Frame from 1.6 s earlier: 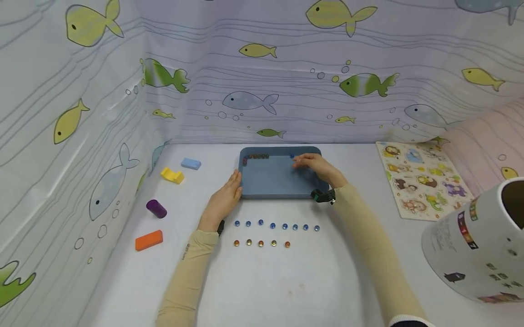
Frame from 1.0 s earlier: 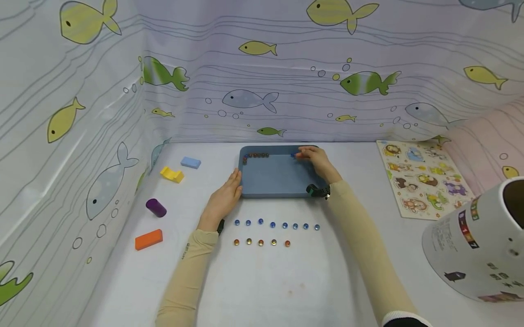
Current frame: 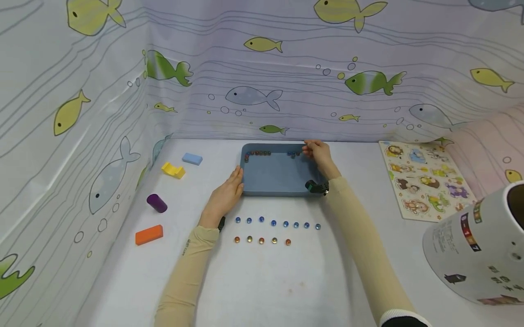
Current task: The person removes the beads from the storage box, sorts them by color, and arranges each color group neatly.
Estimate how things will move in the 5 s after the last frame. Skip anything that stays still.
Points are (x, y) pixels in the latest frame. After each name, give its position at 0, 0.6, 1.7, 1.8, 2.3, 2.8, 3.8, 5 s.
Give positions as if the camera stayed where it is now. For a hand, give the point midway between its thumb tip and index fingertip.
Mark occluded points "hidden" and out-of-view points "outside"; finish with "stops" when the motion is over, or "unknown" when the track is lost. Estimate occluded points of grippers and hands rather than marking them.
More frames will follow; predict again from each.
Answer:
amber glass bead: hidden hidden (302, 162) (300, 171) (301, 233) (299, 241) stops
right hand: (302, 143) (295, 151) (296, 163) (295, 171) (295, 235) (291, 246) (306, 165) (296, 146)

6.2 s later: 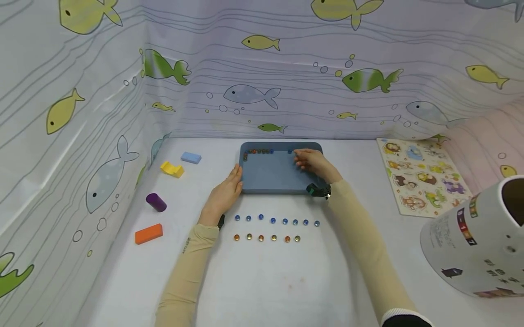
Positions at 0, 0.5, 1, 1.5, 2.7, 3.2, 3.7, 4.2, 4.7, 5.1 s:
amber glass bead: (296, 154) (297, 157) (299, 174) (308, 206) (309, 239) stops
right hand: (291, 152) (293, 156) (294, 174) (302, 208) (302, 242) (307, 202) (294, 158) (283, 148) (285, 147) (285, 153)

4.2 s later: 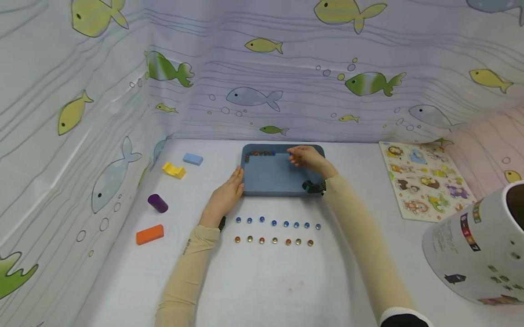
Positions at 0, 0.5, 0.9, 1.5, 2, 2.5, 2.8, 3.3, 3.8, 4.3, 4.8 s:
blue glass bead: (291, 153) (291, 153) (292, 156) (290, 158) (292, 158) (296, 165) (306, 172) (328, 199) (331, 224) stops
right hand: (285, 150) (287, 149) (287, 156) (286, 158) (288, 157) (292, 164) (302, 172) (320, 199) (324, 225) (323, 228) (328, 219)

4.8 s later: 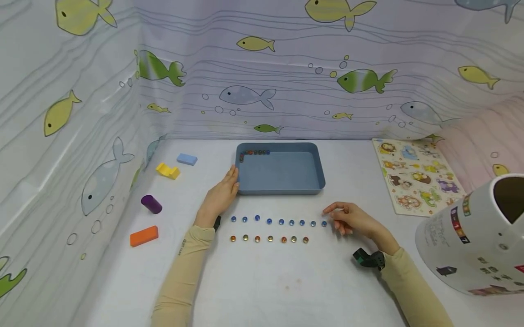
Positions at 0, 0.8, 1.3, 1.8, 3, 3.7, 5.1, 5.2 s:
blue glass bead: (268, 153) (268, 153) (268, 153) (268, 153) (268, 154) (279, 157) (314, 184) (319, 190)
right hand: (323, 216) (298, 160) (278, 149) (268, 147) (264, 157) (275, 153) (309, 183) (314, 190)

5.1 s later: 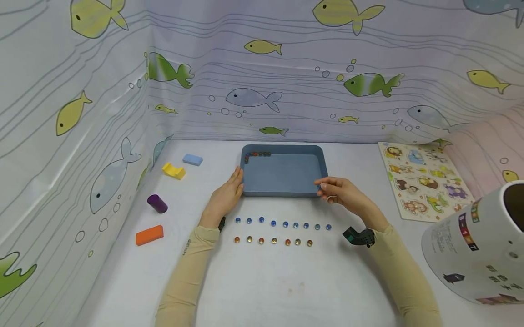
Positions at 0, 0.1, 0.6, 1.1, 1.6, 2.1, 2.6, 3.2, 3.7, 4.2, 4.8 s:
blue glass bead: (319, 187) (324, 193) (338, 222) (340, 227) stops
right hand: (314, 186) (319, 193) (333, 222) (333, 228) (333, 225) (335, 207) (307, 172) (265, 149) (248, 153) (244, 155) (243, 161)

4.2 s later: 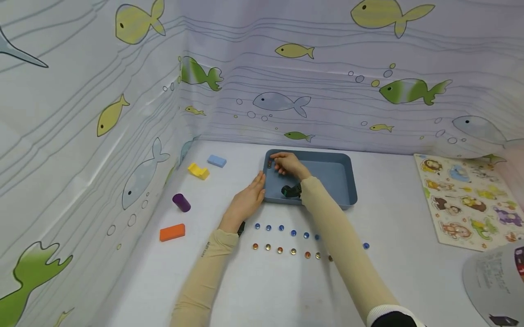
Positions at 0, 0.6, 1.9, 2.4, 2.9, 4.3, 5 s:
blue glass bead: (271, 160) (271, 163) (341, 165) (373, 189) (385, 237) (384, 248) (384, 248)
right hand: (268, 159) (266, 164) (336, 160) (365, 184) (377, 234) (372, 204) (314, 189)

